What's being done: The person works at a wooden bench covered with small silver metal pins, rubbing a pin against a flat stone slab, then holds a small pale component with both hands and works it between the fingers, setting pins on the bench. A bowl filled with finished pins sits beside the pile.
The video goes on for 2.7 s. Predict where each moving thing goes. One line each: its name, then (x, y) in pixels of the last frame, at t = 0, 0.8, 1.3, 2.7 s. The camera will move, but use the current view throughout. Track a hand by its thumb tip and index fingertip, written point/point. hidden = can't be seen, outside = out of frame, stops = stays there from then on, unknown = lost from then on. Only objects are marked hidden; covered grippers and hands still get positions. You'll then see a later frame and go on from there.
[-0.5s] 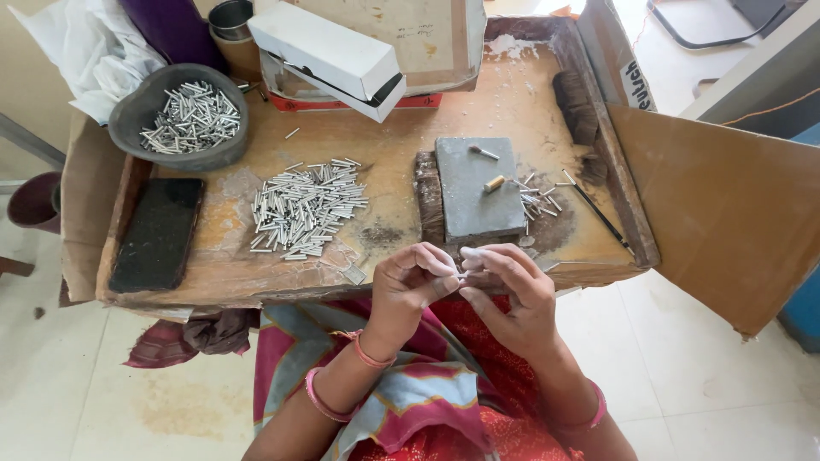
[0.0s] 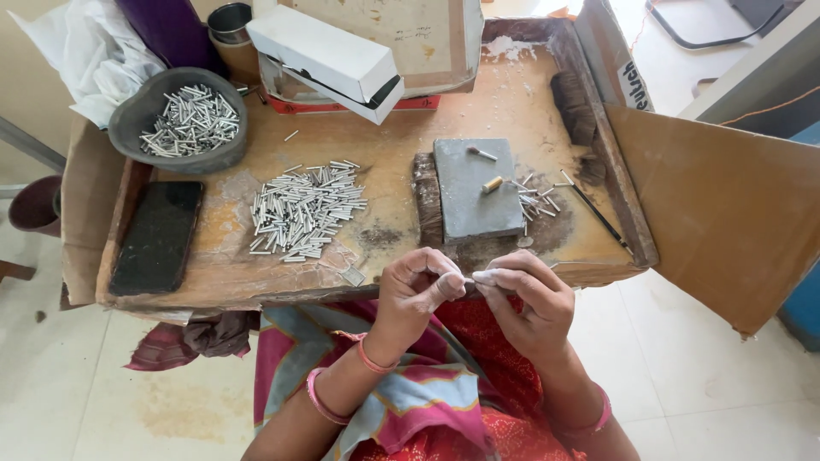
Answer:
left hand: (459, 277)/(455, 282) (464, 283)/(453, 290) (462, 281)/(447, 281) (415, 239)/(422, 223)
right hand: (481, 282)/(486, 270) (477, 286)/(482, 281) (463, 281)/(467, 276) (436, 238)/(437, 230)

